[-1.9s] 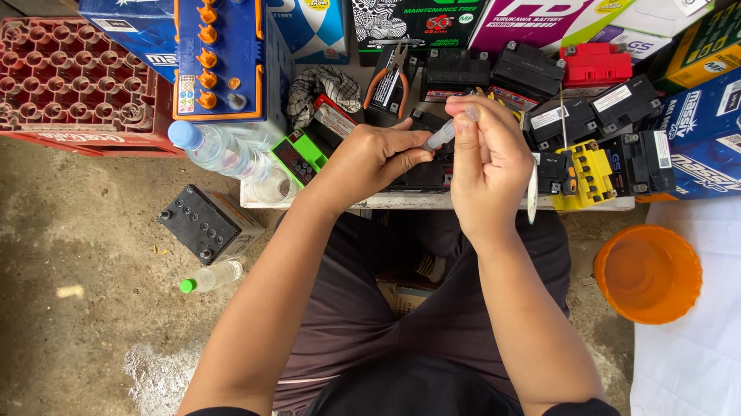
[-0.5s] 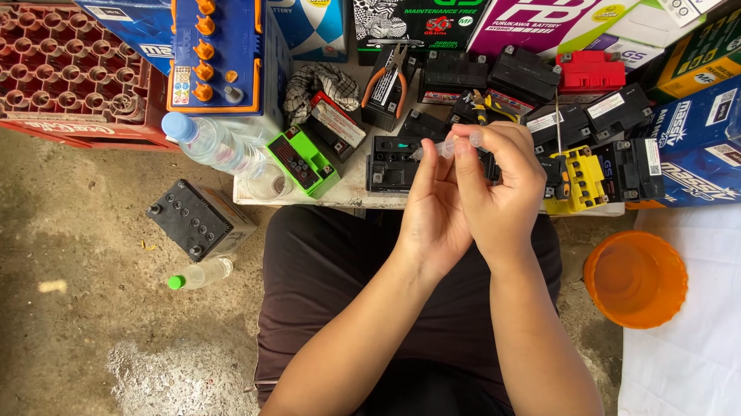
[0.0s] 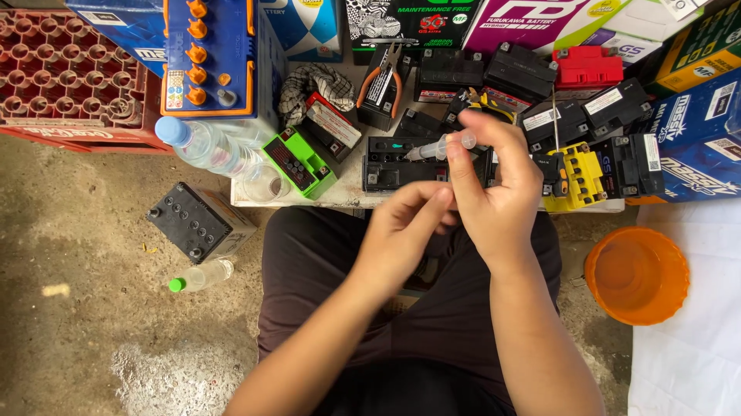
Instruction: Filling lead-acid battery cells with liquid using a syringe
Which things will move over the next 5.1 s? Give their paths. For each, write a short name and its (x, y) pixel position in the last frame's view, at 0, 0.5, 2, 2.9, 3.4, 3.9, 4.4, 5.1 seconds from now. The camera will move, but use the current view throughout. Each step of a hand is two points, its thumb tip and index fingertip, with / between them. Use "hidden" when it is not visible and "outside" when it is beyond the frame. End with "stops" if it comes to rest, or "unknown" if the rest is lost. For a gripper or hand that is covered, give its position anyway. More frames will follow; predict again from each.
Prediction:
clear plastic syringe with needle: (440, 148) (446, 143) (446, 133) (451, 129) (454, 128) (453, 126) (455, 127) (555, 126)
left hand: (447, 196)/(456, 192) (418, 116)/(450, 127) (439, 138)/(459, 132) (439, 141)/(455, 136) (439, 143)/(458, 134) (439, 139)/(459, 133) (439, 141)/(459, 136) (395, 213)/(382, 112)
right hand: (452, 142)/(461, 119) (459, 140)/(462, 119) (463, 123)/(460, 97) (473, 113)/(464, 104) (473, 112)/(467, 101) (474, 107)/(469, 98) (484, 102)/(474, 93) (612, 119)/(602, 98)

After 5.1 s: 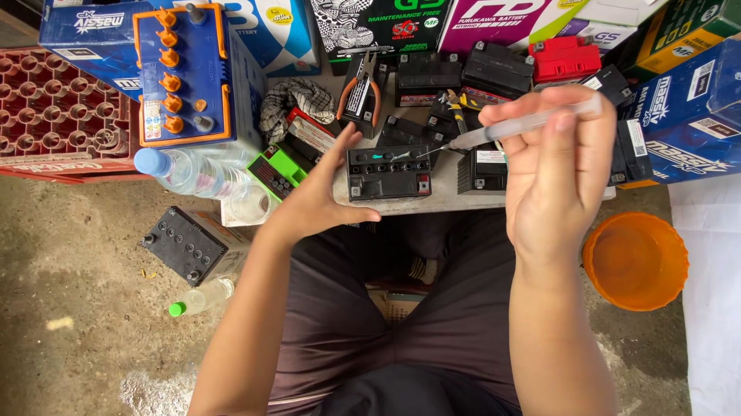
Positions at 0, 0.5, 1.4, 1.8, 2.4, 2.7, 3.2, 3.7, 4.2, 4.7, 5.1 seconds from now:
clear plastic syringe with needle: (509, 127) (515, 135) (485, 131) (485, 129) (465, 131) (468, 130) (471, 135) (471, 134) (471, 132) (463, 125) (454, 125)
left hand: (376, 222)/(354, 124) (377, 217)/(366, 154) (376, 216)/(358, 154) (376, 220)/(358, 160) (380, 220)/(359, 159) (381, 219)/(360, 157) (381, 221)/(359, 158) (380, 221)/(359, 158) (380, 221)/(359, 158) (381, 218)/(360, 156) (375, 226)/(356, 151)
right hand: (561, 116)/(550, 96) (562, 115)/(542, 103) (526, 115)/(490, 110) (529, 115)/(480, 113) (489, 123)/(452, 108) (483, 124)/(459, 105) (501, 121)/(464, 112) (508, 112)/(459, 141) (506, 108)/(457, 145) (495, 107)/(447, 131) (462, 119)/(438, 116)

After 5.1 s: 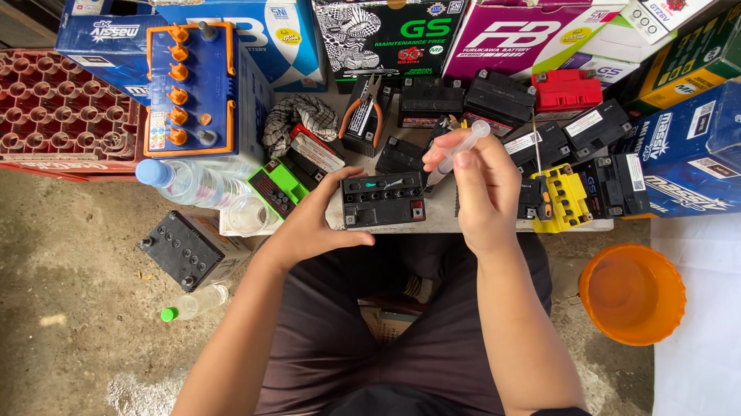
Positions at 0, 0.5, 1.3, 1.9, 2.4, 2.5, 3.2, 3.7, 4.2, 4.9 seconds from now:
clear plastic syringe with needle: (453, 157) (451, 157) (458, 149) (455, 149) (457, 141) (455, 140) (451, 128) (450, 125) (448, 123) (447, 119)
left hand: (371, 247)/(358, 171) (376, 149)/(399, 132) (434, 176)/(462, 173) (435, 178)/(459, 173) (437, 172)/(461, 168) (437, 171)/(461, 167) (432, 160)/(456, 154) (432, 159)/(446, 166) stops
right hand: (460, 152)/(438, 147) (458, 152)/(450, 129) (484, 128)/(460, 117) (490, 114)/(459, 123) (491, 98)/(465, 106) (490, 97)/(465, 105) (486, 67)/(461, 71) (488, 61)/(466, 60) (485, 55)/(464, 56) (482, 47)/(460, 46)

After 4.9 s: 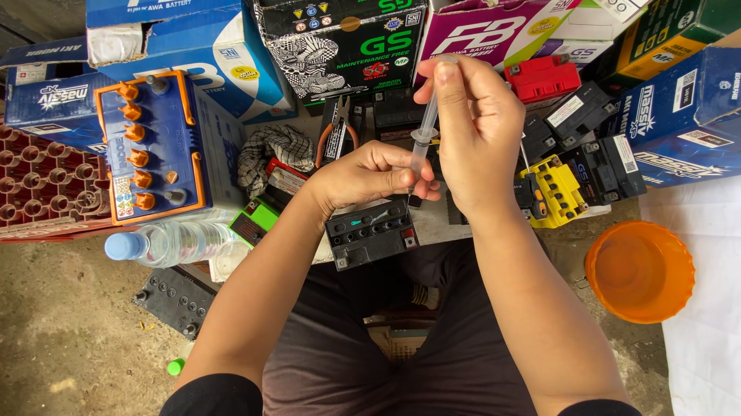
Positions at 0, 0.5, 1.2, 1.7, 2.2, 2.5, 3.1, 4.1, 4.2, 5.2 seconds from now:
clear plastic syringe with needle: (420, 142) (417, 140) (412, 133) (384, 102) (374, 99) (367, 111) (368, 120) (334, 98) (344, 100) (420, 164)
left hand: (414, 179)/(428, 181) (412, 179)/(427, 181) (406, 172)/(424, 171) (384, 140)/(405, 133) (378, 138)/(398, 129) (372, 148)/(392, 139) (372, 158)/(390, 147) (347, 142)/(359, 117) (355, 152)/(367, 124) (357, 234)/(343, 165)
right hand: (442, 71)/(420, 69) (432, 70)/(410, 70) (439, 74)/(429, 43) (383, 269)/(395, 190) (382, 257)/(400, 189) (382, 249)/(399, 187) (383, 249)/(392, 194) (424, 250)/(451, 158) (439, 216)/(461, 142) (403, 185)/(434, 111)

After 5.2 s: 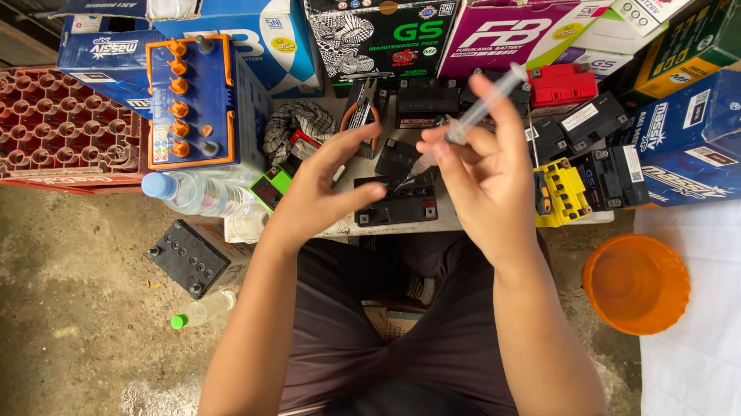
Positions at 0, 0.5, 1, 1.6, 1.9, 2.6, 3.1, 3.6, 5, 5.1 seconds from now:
clear plastic syringe with needle: (456, 132) (440, 173) (431, 182) (425, 184) (424, 185) (420, 185) (418, 186) (417, 187) (448, 202) (478, 215)
left hand: (385, 196)/(379, 130) (395, 237)/(371, 165) (397, 238)/(370, 165) (397, 237)/(373, 167) (397, 238)/(372, 167) (402, 238)/(373, 167) (401, 237)/(373, 166) (402, 237)/(374, 166) (346, 230)/(321, 172) (302, 243)/(302, 218)
right hand: (436, 151)/(477, 81) (424, 187)/(517, 131) (412, 200)/(490, 146) (411, 202)/(470, 158) (409, 201)/(466, 163) (410, 194)/(460, 156) (409, 191)/(447, 161) (409, 192)/(437, 167) (459, 205)/(497, 193) (495, 216)/(542, 206)

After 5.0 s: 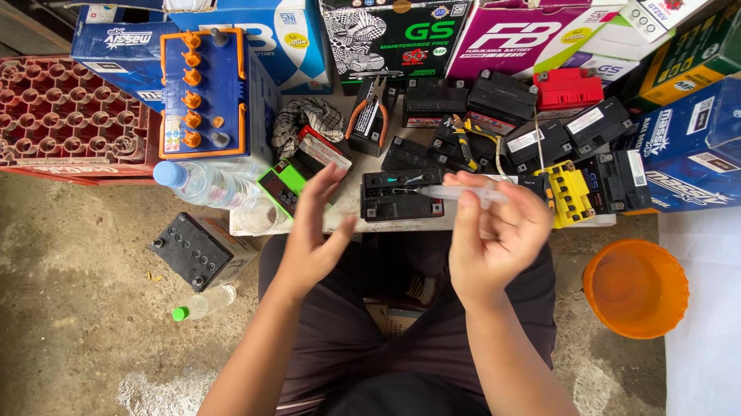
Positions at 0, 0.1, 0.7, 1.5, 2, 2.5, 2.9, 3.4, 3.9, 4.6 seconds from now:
clear plastic syringe with needle: (457, 193) (486, 206) (558, 280) (565, 284) (670, 320) (624, 301) (597, 294) (581, 287) (575, 285) (583, 288)
left hand: (354, 221)/(332, 163) (310, 233)/(311, 208) (346, 253)/(331, 222) (527, 331)/(531, 293) (632, 341)/(627, 329) (605, 317)/(593, 310) (593, 299)/(567, 299) (571, 296)/(561, 307) (562, 291)/(554, 307) (574, 296)/(568, 311)
right hand: (468, 197)/(505, 185) (503, 207)/(549, 197) (550, 283)/(600, 270) (534, 290)/(534, 286) (633, 316)/(640, 313) (628, 300)/(594, 290) (597, 293)/(570, 285) (588, 287)/(565, 282) (583, 284)/(561, 281) (578, 284)/(559, 283)

